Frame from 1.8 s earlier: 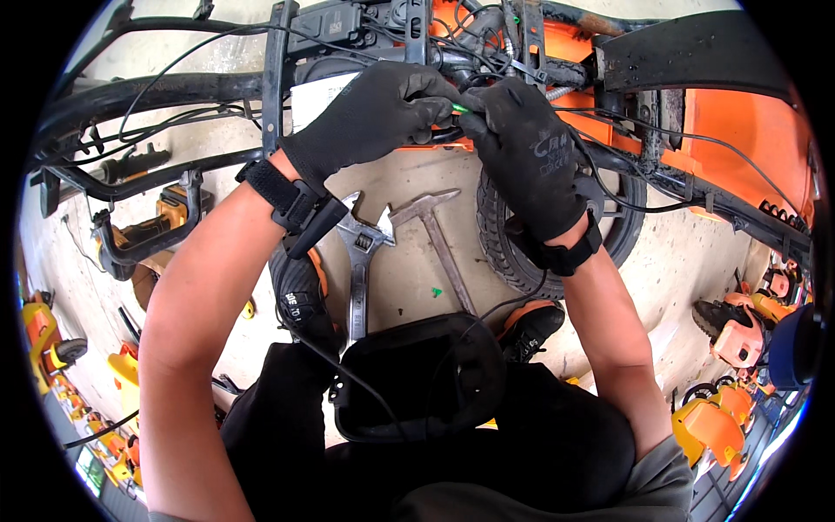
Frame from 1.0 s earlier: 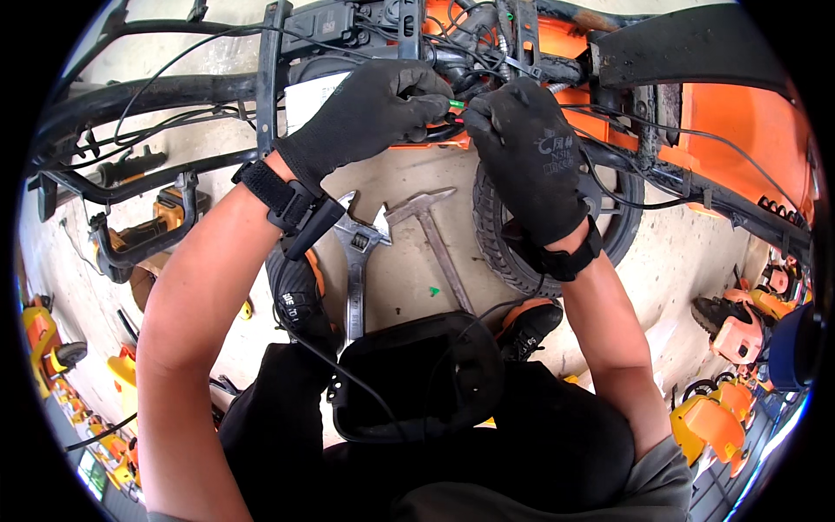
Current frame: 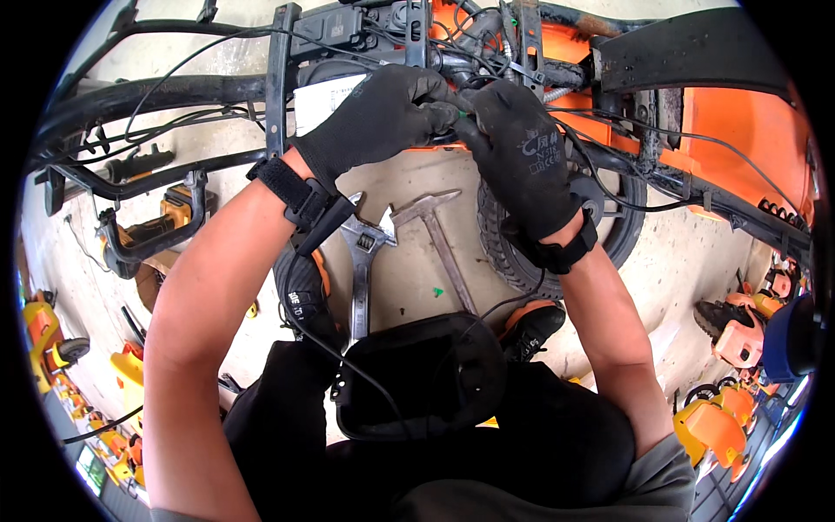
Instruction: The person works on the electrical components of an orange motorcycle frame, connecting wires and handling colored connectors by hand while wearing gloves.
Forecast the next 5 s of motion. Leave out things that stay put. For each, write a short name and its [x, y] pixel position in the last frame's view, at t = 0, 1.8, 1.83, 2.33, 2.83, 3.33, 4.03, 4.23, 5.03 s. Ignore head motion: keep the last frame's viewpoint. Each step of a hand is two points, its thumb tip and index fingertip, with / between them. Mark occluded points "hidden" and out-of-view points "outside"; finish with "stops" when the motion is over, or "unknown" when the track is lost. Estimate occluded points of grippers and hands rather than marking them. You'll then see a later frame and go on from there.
right hand: [478, 124]/[472, 104] [485, 124]/[480, 104] [484, 124]/[480, 104] [490, 126]/[486, 104] [482, 121]/[486, 105] [486, 125]/[487, 116] [486, 128]/[485, 112] [477, 126]/[484, 108] [485, 126]/[494, 107]

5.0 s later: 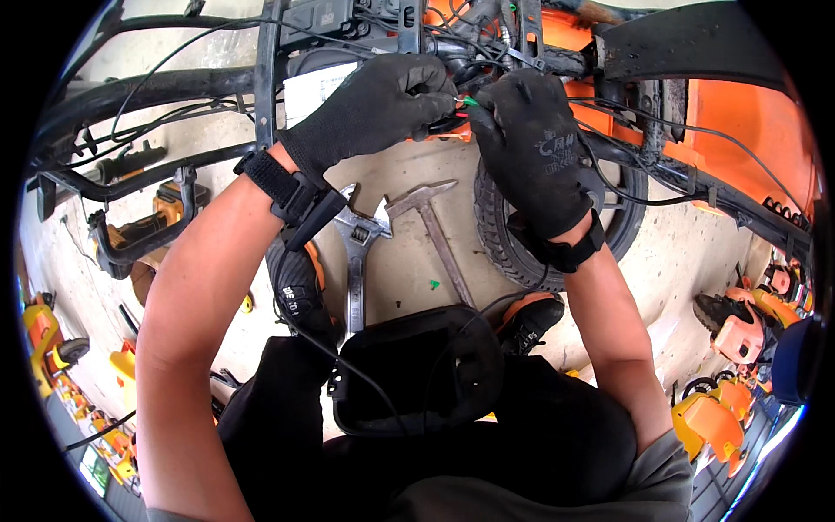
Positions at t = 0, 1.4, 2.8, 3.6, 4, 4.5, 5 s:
left hand: [450, 104]/[443, 102] [434, 95]/[454, 51] [442, 108]/[442, 92] [446, 114]/[441, 95] [444, 120]/[438, 98] [446, 118]/[438, 98] [441, 115]/[432, 110]
right hand: [482, 114]/[491, 95] [478, 92]/[483, 74] [469, 97]/[473, 84] [492, 106]/[492, 91] [492, 111]/[490, 91] stops

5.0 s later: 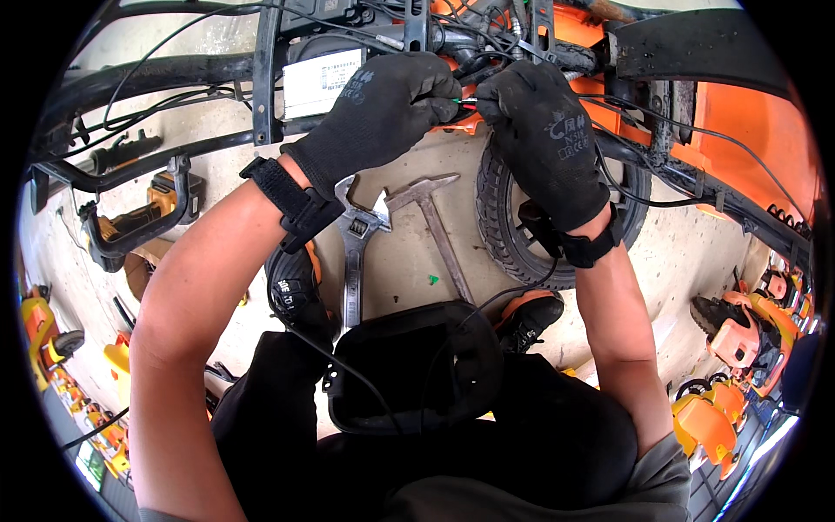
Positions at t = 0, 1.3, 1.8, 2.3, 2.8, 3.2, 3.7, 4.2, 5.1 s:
left hand: [446, 106]/[436, 100] [453, 102]/[440, 90] [452, 107]/[440, 92] [439, 103]/[437, 99] [439, 102]/[435, 98] [446, 104]/[446, 92] [449, 112]/[445, 89] [448, 113]/[454, 86] [447, 109]/[452, 85]

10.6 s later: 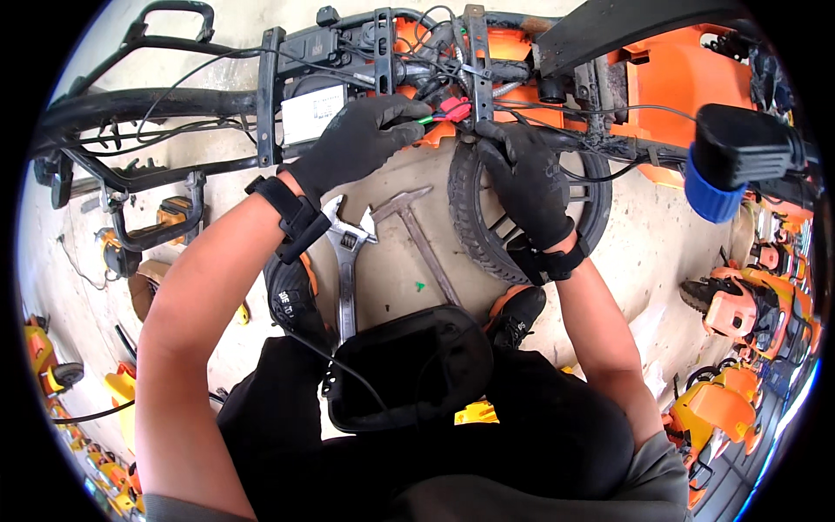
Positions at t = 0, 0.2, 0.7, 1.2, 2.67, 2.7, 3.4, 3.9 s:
red wire connector: [454, 107] [454, 107] [457, 109] [451, 110] [440, 111] stops
left hand: [414, 128]/[426, 107] [414, 118]/[415, 104] [447, 127]/[443, 98] [431, 114]/[438, 98] [383, 183]/[405, 132] [382, 184]/[403, 134] [395, 186]/[412, 136] [417, 123]/[439, 74]
right hand: [487, 147]/[485, 130] [499, 144]/[500, 125] [514, 124]/[512, 108] [499, 120]/[493, 103] [474, 101]/[479, 76] [463, 101]/[467, 74] [454, 128]/[451, 96] [453, 132]/[446, 111]

